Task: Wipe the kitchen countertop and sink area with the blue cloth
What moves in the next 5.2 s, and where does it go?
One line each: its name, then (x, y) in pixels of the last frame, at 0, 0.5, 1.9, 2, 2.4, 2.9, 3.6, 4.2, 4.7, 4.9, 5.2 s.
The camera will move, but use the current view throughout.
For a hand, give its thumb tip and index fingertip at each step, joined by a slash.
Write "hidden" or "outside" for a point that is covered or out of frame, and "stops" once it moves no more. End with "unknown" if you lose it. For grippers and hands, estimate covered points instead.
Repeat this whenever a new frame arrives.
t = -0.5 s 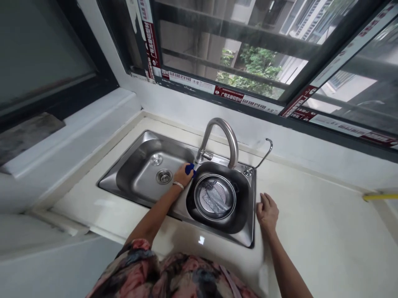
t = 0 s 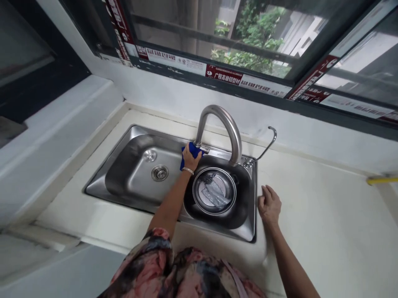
blue cloth: (192, 153) (193, 155) (192, 161) (191, 161) (198, 158) (193, 161) (181, 190) (214, 225) (215, 178) (215, 166) (216, 148)
left hand: (200, 152)/(189, 142) (195, 156)/(192, 146) (202, 152)/(194, 145) (202, 152)/(194, 145) (201, 152)/(194, 146) (196, 153)/(196, 146) (180, 178)/(179, 182) (213, 213)/(216, 210) (148, 228)/(148, 218) (141, 236)/(142, 228) (145, 232)/(147, 227)
right hand: (263, 196)/(262, 187) (263, 197)/(262, 187) (263, 197)/(262, 187) (263, 197)/(262, 187) (263, 197)/(262, 186) (263, 196)/(262, 187) (261, 197)/(261, 191) (221, 221)/(223, 222) unknown

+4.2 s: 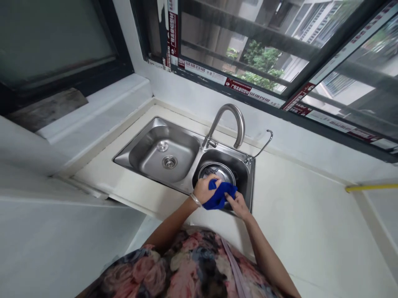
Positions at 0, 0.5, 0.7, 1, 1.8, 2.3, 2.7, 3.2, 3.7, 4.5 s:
blue cloth: (219, 195) (221, 163) (221, 156) (222, 143) (214, 152) (210, 157) (207, 154) (203, 150) (204, 150) hidden
left hand: (220, 182)/(222, 182) (165, 192)/(164, 186) (157, 199)/(158, 194) (160, 198)/(161, 195) stops

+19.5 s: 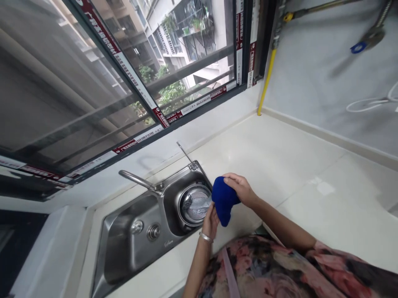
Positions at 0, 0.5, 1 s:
blue cloth: (224, 199) (217, 194) (223, 205)
right hand: (223, 180)/(218, 182) (237, 175)/(231, 174) (228, 199)/(222, 180)

